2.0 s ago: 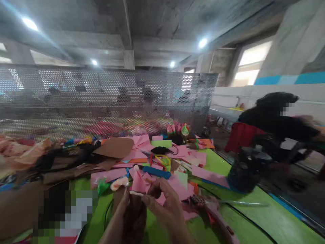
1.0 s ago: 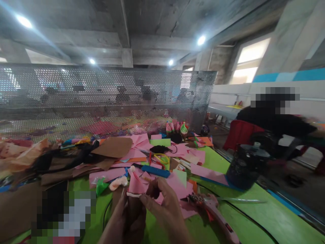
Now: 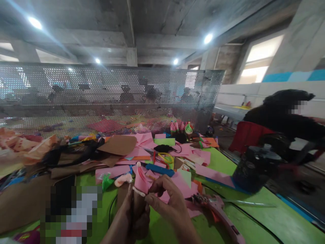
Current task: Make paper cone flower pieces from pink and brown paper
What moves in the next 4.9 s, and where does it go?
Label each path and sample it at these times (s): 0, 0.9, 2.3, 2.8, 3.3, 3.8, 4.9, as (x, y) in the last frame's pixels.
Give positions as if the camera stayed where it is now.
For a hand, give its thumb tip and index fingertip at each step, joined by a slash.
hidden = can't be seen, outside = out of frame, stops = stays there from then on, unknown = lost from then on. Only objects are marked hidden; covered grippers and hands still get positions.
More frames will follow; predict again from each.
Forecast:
left hand: (137, 182)/(145, 200) (136, 184)/(146, 198) (133, 184)/(146, 211) (133, 188)/(146, 211) (136, 187)/(148, 211) (133, 185)/(144, 214) (136, 185)/(148, 210)

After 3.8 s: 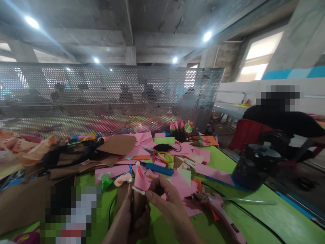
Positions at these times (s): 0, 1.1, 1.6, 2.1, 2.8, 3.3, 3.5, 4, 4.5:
brown paper cone with pink swirl top: (140, 191) (140, 191) (139, 190) (140, 190) (141, 191) (141, 189) (139, 186) (136, 181) (136, 180)
left hand: (133, 184)/(144, 214) (135, 184)/(148, 209) (133, 183)/(147, 208) (136, 184)/(147, 194) unknown
right hand: (145, 191)/(151, 194) (147, 191)/(151, 193) (147, 190)/(151, 191) (146, 190)/(151, 191) (144, 191)/(149, 189) (146, 190)/(151, 189) (151, 196)/(149, 196) (140, 212)/(136, 206) (140, 212)/(136, 206)

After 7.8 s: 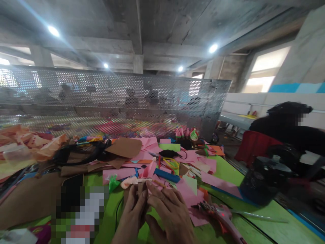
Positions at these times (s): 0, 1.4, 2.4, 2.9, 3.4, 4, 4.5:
left hand: (145, 206)/(144, 192) (147, 188)/(141, 186) (149, 190)/(140, 188) (150, 192)/(140, 188) (150, 195)/(140, 189) unknown
right hand: (149, 208)/(145, 201) (151, 208)/(147, 207) (153, 209)/(147, 207) (153, 209)/(147, 209) (154, 208)/(148, 210) (159, 205)/(151, 200) (158, 205)/(148, 201)

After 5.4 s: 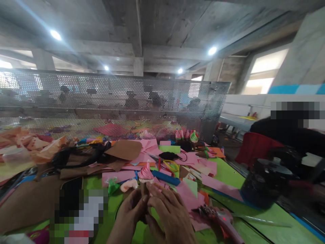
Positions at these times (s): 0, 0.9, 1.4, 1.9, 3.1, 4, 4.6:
brown paper cone with pink swirl top: (145, 184) (144, 183) (145, 184) (146, 184) (147, 212) stops
pale peach clay lump: (128, 185) (128, 185) (128, 185) (128, 185) (135, 185) (138, 187) hidden
left hand: (149, 195)/(151, 190) (150, 196)/(150, 193) (150, 196)/(149, 194) (153, 199)/(148, 196) (134, 194)/(136, 190) (140, 187)/(145, 185) (137, 189)/(143, 190)
right hand: (149, 209)/(146, 203) (155, 209)/(148, 209) (154, 211)/(148, 209) (156, 210)/(148, 208) (168, 197)/(164, 190) (151, 190)/(149, 181) (146, 184)/(145, 185)

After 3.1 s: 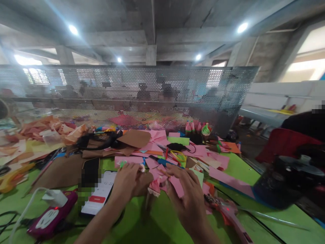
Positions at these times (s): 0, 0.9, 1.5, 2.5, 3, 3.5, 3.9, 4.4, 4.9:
pale peach clay lump: (142, 168) (144, 170) hidden (140, 167) (136, 161) stops
small thin strip of pale clay: hidden hidden (150, 169) (157, 169) (153, 170) (152, 167) stops
left hand: (141, 176)/(143, 173) (146, 171)/(151, 170) (144, 172)/(149, 173) (140, 167)/(144, 166) (151, 171)/(155, 167) (150, 171)/(155, 169) (148, 167)/(149, 166) (144, 163)/(143, 170) (145, 164)/(147, 168)
right hand: (170, 181)/(167, 174) (156, 174)/(155, 166) (151, 168)/(151, 169) (155, 168)/(158, 168) (154, 168)/(156, 172) (152, 168)/(151, 178) (155, 166)/(150, 174) (155, 168)/(151, 172) (153, 168)/(152, 170)

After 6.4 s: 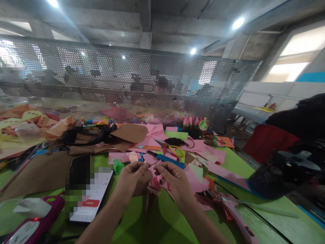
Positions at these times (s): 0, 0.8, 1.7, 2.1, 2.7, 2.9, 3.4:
brown paper cone with pink swirl top: (154, 191) (154, 191) (152, 191) (147, 184) (147, 168) stops
small thin strip of pale clay: (153, 165) (158, 169) (160, 165) (162, 167) (154, 170) stops
left hand: (149, 163)/(147, 167) (152, 165)/(152, 169) (153, 200)/(148, 194) (144, 193)/(139, 192) (148, 180)/(146, 163) (146, 175)/(146, 163) (151, 180)/(153, 171)
right hand: (158, 165)/(156, 171) (156, 171)/(156, 167) (162, 165)/(162, 167) (161, 167)/(163, 169) (158, 170)/(159, 170) stops

